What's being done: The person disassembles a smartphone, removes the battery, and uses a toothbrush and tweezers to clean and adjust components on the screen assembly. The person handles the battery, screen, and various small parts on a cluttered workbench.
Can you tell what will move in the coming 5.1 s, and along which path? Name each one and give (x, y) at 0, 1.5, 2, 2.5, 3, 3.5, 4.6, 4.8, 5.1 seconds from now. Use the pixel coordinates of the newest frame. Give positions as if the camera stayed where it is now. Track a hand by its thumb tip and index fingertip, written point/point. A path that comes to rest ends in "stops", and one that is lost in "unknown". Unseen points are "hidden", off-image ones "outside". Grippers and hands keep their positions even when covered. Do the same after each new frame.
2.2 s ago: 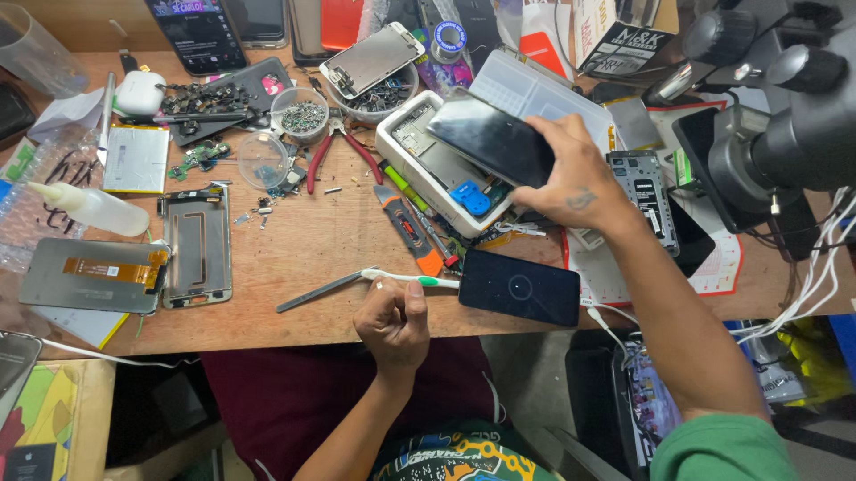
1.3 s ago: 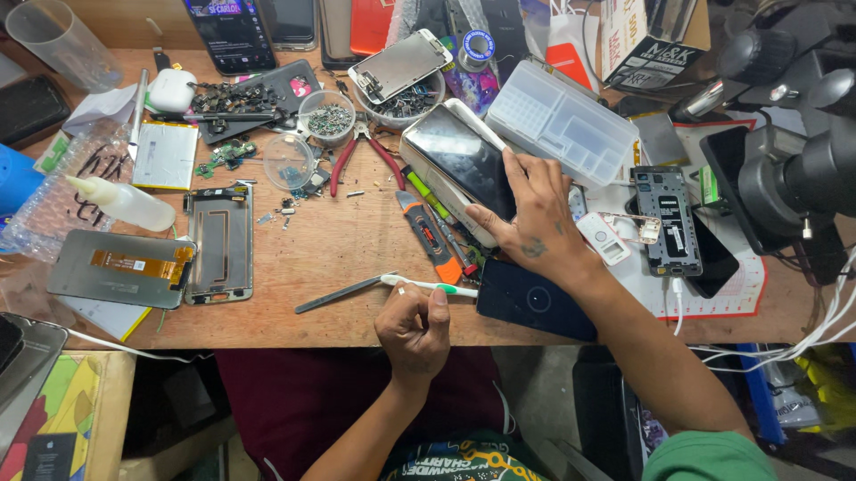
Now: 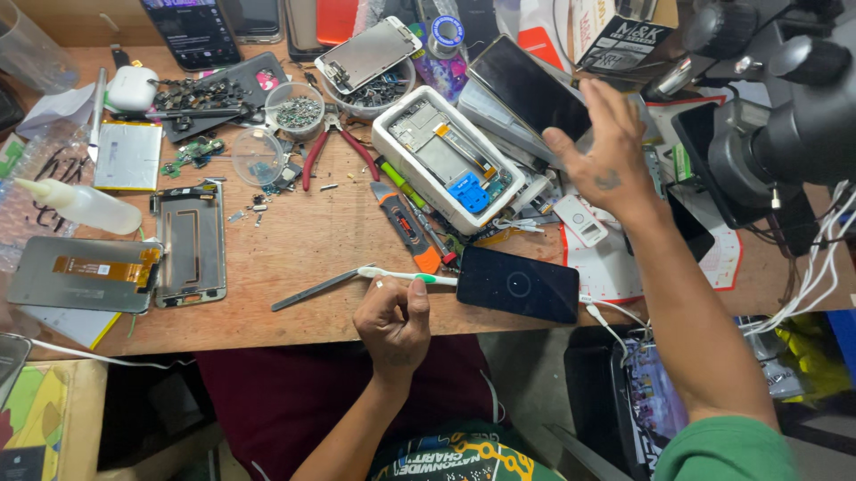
white foam box holding a phone frame: (448, 160) (448, 160) (448, 160) (436, 163) (424, 172) stops
left hand: (420, 279)/(413, 310) (409, 278)/(408, 310) (426, 247)/(418, 248) (441, 211)/(407, 178) (407, 201)/(388, 172) (419, 205)/(394, 175) (513, 154)/(486, 140) (514, 147)/(490, 137) (515, 147)/(492, 137)
right hand: (546, 135)/(586, 82) (624, 257)/(696, 202) (521, 235)/(548, 170) (464, 254)/(511, 161) (470, 283)/(494, 203) (526, 174)/(567, 63) (544, 169)/(556, 61) (549, 166)/(559, 63) (556, 163)/(557, 68)

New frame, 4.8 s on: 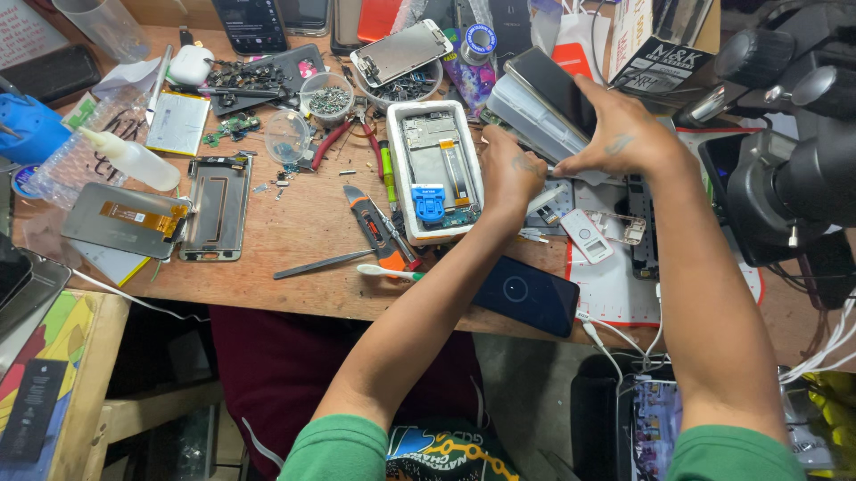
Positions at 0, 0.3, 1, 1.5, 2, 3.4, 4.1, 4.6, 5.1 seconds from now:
translucent plastic case: (536, 119) (543, 116) (542, 130) (541, 132) (532, 132) hidden (563, 146) stops
rose-gold phone back cover: hidden hidden (507, 172) (491, 192) (493, 181) (514, 116) (490, 105) stops
silver phone battery: hidden hidden (514, 182) (497, 196) (497, 189) (480, 149) (399, 268) (368, 309) (420, 278)
left hand: (530, 153)/(508, 140) (530, 153)/(509, 141) (495, 182)/(486, 155) (472, 190)/(482, 181) (464, 199)/(476, 192) (471, 180)/(477, 168) (405, 274)/(393, 253) (321, 307)/(355, 315) (325, 280)/(318, 257)
right hand: (563, 175)/(585, 74) (569, 172)/(583, 79) (561, 182)/(585, 81) (557, 181)/(583, 87) (557, 149)/(576, 99) (531, 136)/(548, 104) (474, 276)/(474, 240) (389, 317)/(388, 314) (429, 288)/(423, 280)

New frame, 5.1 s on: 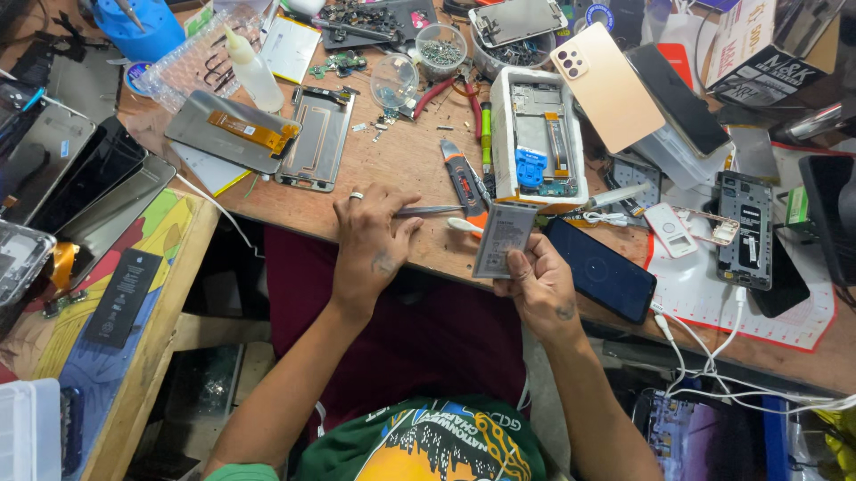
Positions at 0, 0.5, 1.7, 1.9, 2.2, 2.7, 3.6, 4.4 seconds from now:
silver phone battery: (504, 240) (495, 239) (471, 257) (470, 253) (438, 245) (415, 242) (423, 238) (420, 222)
metal tweezers: (425, 210) (451, 192) (424, 183) stops
left hand: (419, 222)/(417, 198) (443, 189)/(444, 177) (449, 244)/(448, 255) (460, 269)/(460, 259) (431, 262)/(429, 260) (412, 258)/(396, 252) (419, 263)/(408, 265) (409, 263)/(402, 274)
right hand: (515, 251)/(505, 243) (502, 257)/(502, 237) (490, 262)/(477, 250) (489, 262)/(476, 241) (471, 273)/(477, 237) (461, 283)/(467, 253) (473, 291)/(478, 269) (532, 227)/(536, 221)

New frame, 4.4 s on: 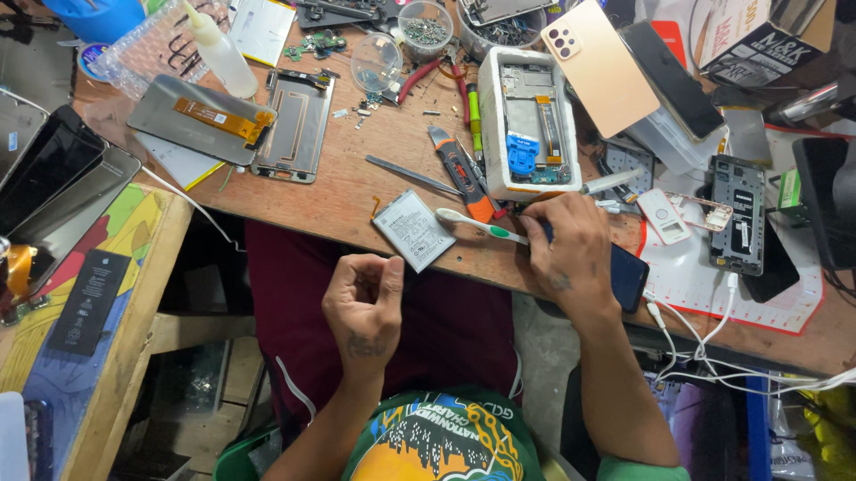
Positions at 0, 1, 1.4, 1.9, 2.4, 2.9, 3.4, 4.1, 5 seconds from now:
small circuit board with flex cable: hidden (466, 235) (443, 223) (432, 231) (427, 235) (430, 235) (424, 239) (436, 244) (429, 242)
left hand: (399, 258)/(391, 269) (455, 222)/(457, 225) (424, 210)/(432, 220) (413, 222)/(414, 229) (408, 221)/(408, 235) (414, 229)/(413, 239) (407, 235)/(404, 226) (423, 240)/(422, 235) (412, 237)/(407, 234)
right hand: (526, 218)/(530, 212) (484, 229)/(473, 223) (456, 242)/(458, 215) (461, 235)/(460, 224) (439, 259)/(445, 223) (439, 248)/(441, 231) (432, 251)/(438, 235) (436, 263)/(442, 238) (453, 258)/(456, 227)

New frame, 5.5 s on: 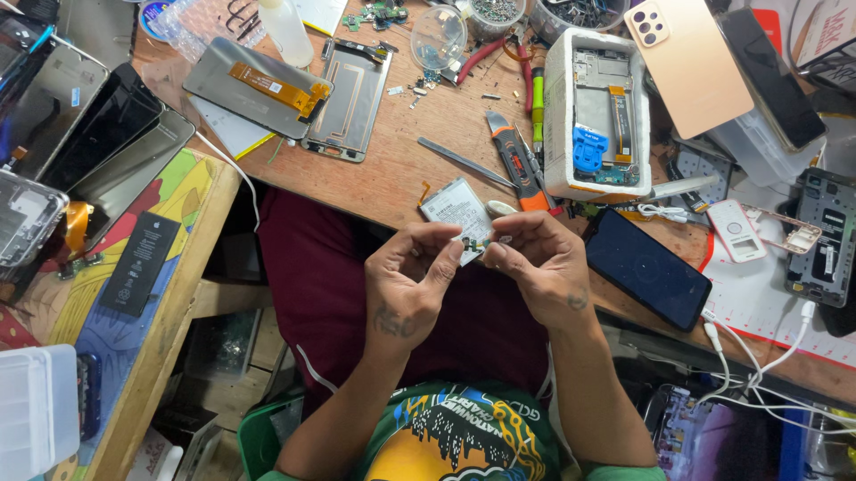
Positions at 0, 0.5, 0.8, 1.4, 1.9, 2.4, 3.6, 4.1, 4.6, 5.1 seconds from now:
small circuit board with flex cable: (473, 244) (475, 241) (487, 245) (482, 243) (482, 260) (479, 259) (409, 165) (404, 180) (409, 181) (412, 174)
left hand: (459, 247)/(458, 232) (462, 251)/(462, 236) (475, 259)/(474, 237) (474, 256)/(473, 249) (474, 265)/(468, 274) (462, 264)/(451, 270) (403, 156)/(387, 173) (389, 174)/(390, 163) (404, 179)/(398, 175) (409, 178)/(405, 172)
right hand: (493, 249)/(497, 226) (498, 257)/(509, 235) (503, 251)/(512, 240) (492, 256)/(495, 236) (480, 282)/(479, 250) (497, 271)/(498, 247) (428, 174)/(421, 167) (448, 186)/(425, 174) (442, 202)/(416, 175) (439, 195)/(420, 170)

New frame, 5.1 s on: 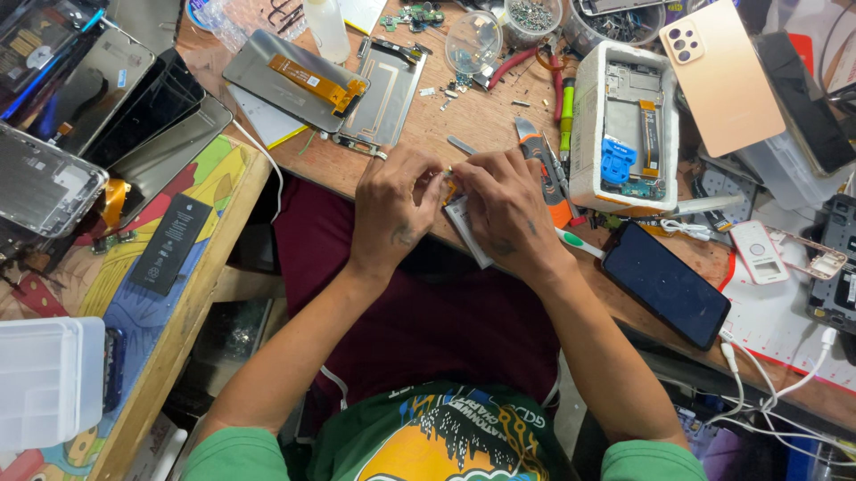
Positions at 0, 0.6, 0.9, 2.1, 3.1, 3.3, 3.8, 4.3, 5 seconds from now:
small circuit board with flex cable: (447, 174) (451, 168) (458, 167) (432, 165) (442, 168) stops
left hand: (442, 177)/(440, 171) (445, 178)/(445, 171) (445, 179)/(444, 174) (428, 181)/(425, 177) (409, 176)/(414, 166) (423, 187)/(425, 178) (606, 371)/(612, 281) (602, 358)/(628, 280) (327, 135)/(350, 134)
right hand: (470, 196)/(454, 171) (471, 200)/(456, 175) (493, 192)/(478, 172) (461, 206)/(438, 170) (517, 234)/(521, 220) (527, 255)/(542, 252) (592, 315)/(579, 233) (567, 288)/(550, 252) (505, 290)/(499, 226)

